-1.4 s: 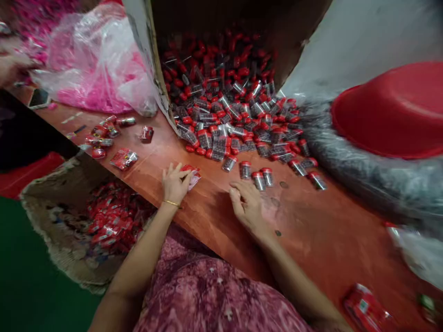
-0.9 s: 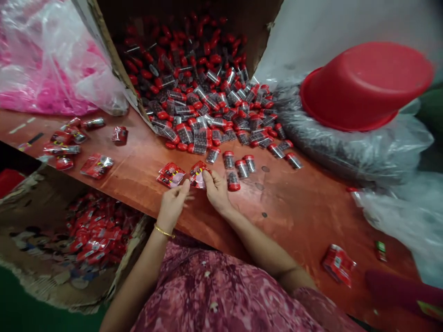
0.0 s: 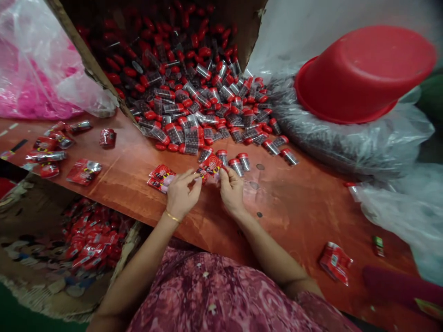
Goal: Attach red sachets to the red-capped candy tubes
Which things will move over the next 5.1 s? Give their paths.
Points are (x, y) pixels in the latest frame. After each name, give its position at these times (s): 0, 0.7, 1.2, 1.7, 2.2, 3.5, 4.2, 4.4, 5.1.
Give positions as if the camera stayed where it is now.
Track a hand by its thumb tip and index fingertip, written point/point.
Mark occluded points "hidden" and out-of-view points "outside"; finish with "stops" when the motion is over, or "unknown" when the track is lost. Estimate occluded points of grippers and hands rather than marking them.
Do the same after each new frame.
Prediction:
red-capped candy tube: hidden (228, 184) (220, 196) (212, 211) (209, 205) (199, 196) (190, 195) (186, 195) hidden
red-capped candy tube: (236, 167) (236, 167) (236, 167) (236, 167) (236, 167) (236, 167) (236, 167) (236, 167) (226, 180)
red printed sachet: (207, 172) (193, 189) (191, 192) (190, 194) (192, 189) (181, 185) (176, 187) (180, 190) hidden
left hand: (200, 179)/(202, 173) (195, 185)/(192, 190) (191, 186)/(191, 194) (188, 187)/(192, 194) (197, 190)/(197, 197) (190, 190)/(193, 191) (187, 186)/(193, 186) (194, 192)/(199, 196) (133, 200)/(134, 195)
right hand: (221, 169)/(219, 178) (233, 181)/(223, 177) (221, 201)/(220, 190) (214, 219)/(208, 203) (211, 212)/(207, 198) (198, 201)/(199, 185) (201, 200)/(200, 189) (195, 199)/(196, 198) (229, 187)/(228, 176)

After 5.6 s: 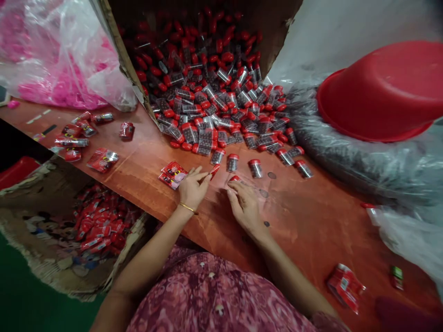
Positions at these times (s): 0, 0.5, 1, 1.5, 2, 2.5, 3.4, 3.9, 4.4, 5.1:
red-capped candy tube: (236, 184) (237, 187) (237, 187) (242, 186) (222, 211) (216, 200) (208, 195) (201, 191) (197, 190) (193, 188)
red printed sachet: (213, 172) (207, 180) (207, 186) (202, 186) (206, 192) (204, 191) (198, 185) (194, 184) stops
left hand: (210, 177)/(212, 174) (207, 181)/(211, 189) (210, 188)/(210, 192) (203, 183)/(202, 187) (207, 189)/(207, 192) (205, 187)/(204, 188) (209, 191)/(211, 195) (207, 189)/(211, 190) (201, 189)/(207, 193) (205, 189)/(206, 190)
right hand: (228, 192)/(225, 186) (211, 187)/(211, 192) (210, 191)/(211, 200) (245, 192)/(242, 185) (226, 204)/(219, 210) (223, 199)/(216, 199) (214, 195)/(217, 194) (211, 196)/(213, 194) (205, 198)/(207, 194) (207, 197)/(208, 191)

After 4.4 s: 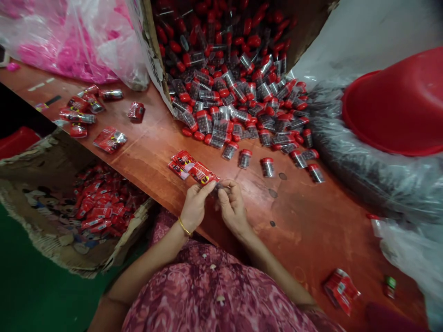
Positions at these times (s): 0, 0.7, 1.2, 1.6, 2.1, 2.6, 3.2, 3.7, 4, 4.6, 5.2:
red-capped candy tube: (214, 183) (209, 180) (205, 184) (83, 199) hidden hidden hidden hidden hidden hidden hidden
red-capped candy tube: (244, 159) (244, 159) (244, 159) (245, 158) (230, 181) (235, 177) (235, 177) (239, 183) (238, 201) (227, 195) (223, 190)
red printed sachet: (204, 175) (204, 175) (201, 180) (81, 196) hidden hidden hidden hidden hidden hidden hidden
red printed sachet: (182, 164) (182, 164) (182, 164) (182, 164) (186, 164) (201, 162) (214, 182) (210, 177) (215, 183) (215, 186) (212, 176)
left hand: (217, 182)/(220, 186) (220, 182)/(219, 183) (216, 186)/(219, 189) (100, 200)/(102, 219) (191, 163)/(188, 159) (203, 161)/(204, 157) (218, 183)/(214, 184) (212, 174)/(206, 179) (215, 179)/(212, 183) (217, 181)/(214, 182) (224, 184)/(223, 181)
right hand: (219, 192)/(220, 187) (220, 190)/(221, 185) (208, 191)/(218, 188) (239, 162)/(242, 153) (227, 189)/(227, 178) (215, 167)/(212, 166) (223, 186)/(219, 193) (239, 189)/(234, 184) (242, 203)/(235, 205) (232, 196)/(224, 197) (227, 191)/(222, 197)

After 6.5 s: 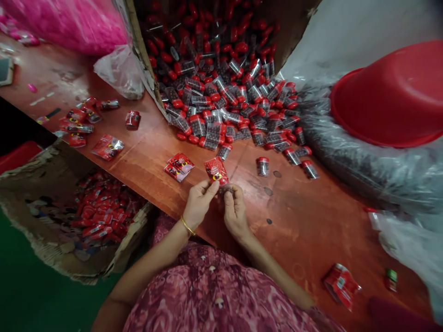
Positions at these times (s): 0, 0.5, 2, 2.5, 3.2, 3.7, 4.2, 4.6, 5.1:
red-capped candy tube: (224, 186) (232, 186) (232, 180) (229, 183) (233, 182) (232, 186) (233, 196) (227, 194) (242, 192)
red printed sachet: (217, 172) (234, 183) (230, 178) (228, 180) (233, 181) (232, 184) (228, 183) (222, 181) (210, 161)
left hand: (220, 183)/(224, 184) (227, 191)/(232, 181) (230, 188)/(231, 180) (228, 188)/(228, 184) (229, 193)/(231, 188) (221, 196)/(231, 187) (228, 180)/(226, 188) (218, 175)/(218, 183) (213, 161)/(209, 165)
right hand: (226, 194)/(220, 188) (230, 191)/(226, 186) (235, 188)/(227, 186) (237, 187)/(233, 190) (230, 192)/(226, 186) (228, 191)/(225, 191) (228, 201)/(226, 203) (222, 202)/(218, 196) (239, 196)/(237, 196)

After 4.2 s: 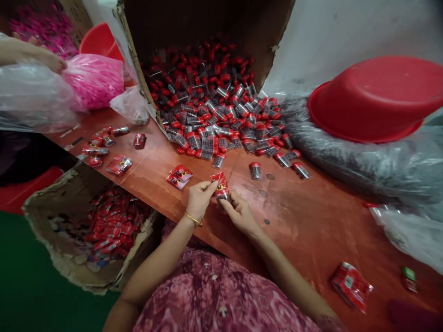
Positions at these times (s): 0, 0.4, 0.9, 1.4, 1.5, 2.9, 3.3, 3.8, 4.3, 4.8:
red-capped candy tube: (223, 194) (219, 193) (234, 193) (242, 182) (242, 182) (244, 191) (235, 190) (237, 191) (237, 190) (235, 195)
red printed sachet: (220, 184) (215, 183) (203, 167) (223, 198) (224, 196) (215, 188) (210, 194) (221, 194) (212, 191) (208, 193)
left hand: (219, 181)/(219, 189) (211, 178)/(213, 186) (205, 166)/(203, 170) (225, 198)/(221, 181) (222, 192)/(218, 180) (215, 185)/(213, 189) (209, 191)/(210, 194) (223, 191)/(223, 193) (212, 186)/(211, 191) (208, 183)/(208, 191)
right hand: (221, 200)/(221, 202) (217, 202)/(214, 198) (233, 197)/(232, 198) (228, 192)/(225, 193) (229, 189)/(226, 194) (235, 192)/(238, 186) (226, 203)/(240, 177) (230, 195)/(236, 180) (240, 194)/(241, 186) (232, 201)/(238, 193)

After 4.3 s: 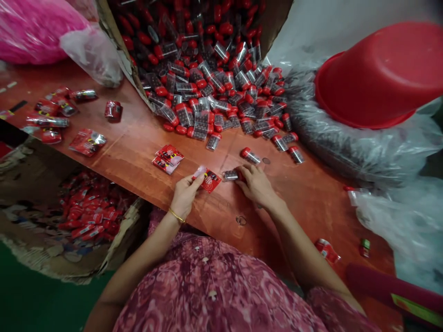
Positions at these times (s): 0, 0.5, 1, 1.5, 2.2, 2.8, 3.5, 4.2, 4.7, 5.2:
red-capped candy tube: (233, 175) (234, 184) (233, 186) (221, 189) (227, 185) (221, 187) (206, 181) hidden hidden hidden
red-capped candy tube: (251, 157) (251, 157) (251, 157) (251, 157) (251, 157) (251, 157) (251, 157) (224, 149) (222, 144) (226, 141)
red printed sachet: (168, 159) (168, 159) (168, 159) (168, 159) (168, 159) (168, 159) (168, 159) (168, 159) (174, 154) (195, 153)
left hand: (209, 174)/(206, 177) (202, 169)/(202, 178) (200, 167)/(201, 174) (201, 168)/(199, 175) (199, 167)/(198, 175) (204, 172)/(203, 176) (209, 175)/(207, 177) unknown
right hand: (235, 180)/(236, 171) (229, 190)/(235, 180) (234, 194)/(233, 191) (224, 195)/(222, 192) (227, 194)/(227, 190) (223, 195)/(220, 192) (211, 186)/(211, 183) (222, 154)/(223, 143) (217, 154)/(218, 146) (203, 152)/(199, 158)

